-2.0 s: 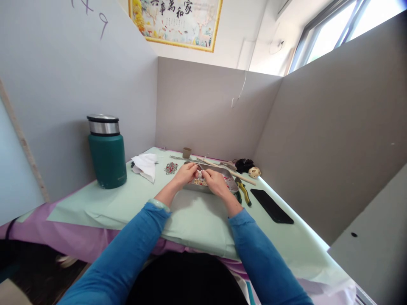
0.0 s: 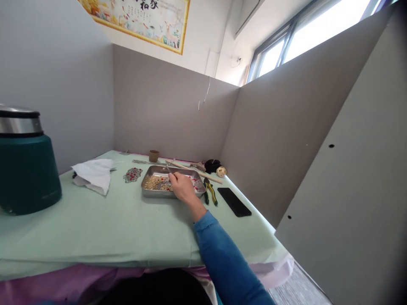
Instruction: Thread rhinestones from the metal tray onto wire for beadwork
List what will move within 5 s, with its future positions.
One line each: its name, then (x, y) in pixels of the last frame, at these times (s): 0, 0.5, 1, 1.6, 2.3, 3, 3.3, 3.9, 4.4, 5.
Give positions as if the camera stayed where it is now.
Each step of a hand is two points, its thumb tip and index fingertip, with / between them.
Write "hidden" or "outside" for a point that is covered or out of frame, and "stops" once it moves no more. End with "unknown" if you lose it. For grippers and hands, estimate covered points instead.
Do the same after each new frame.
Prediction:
small rhinestone wire ornament: hidden hidden hidden (155, 168) (163, 170) stops

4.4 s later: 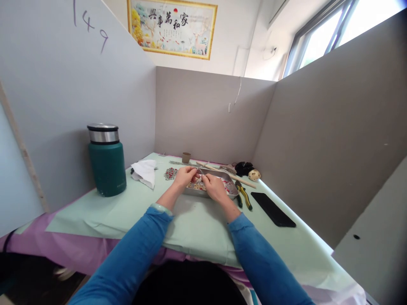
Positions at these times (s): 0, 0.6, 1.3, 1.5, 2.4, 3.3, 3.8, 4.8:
small rhinestone wire ornament: (196, 171) (196, 171) (195, 171) (195, 171) (189, 164) (197, 169) stops
left hand: (198, 170)/(198, 173) (199, 170)/(199, 174) (197, 170)/(197, 171) (197, 170)/(197, 172) (189, 161)/(188, 164) (199, 169)/(198, 177) (198, 169)/(199, 176) (197, 171)/(197, 176)

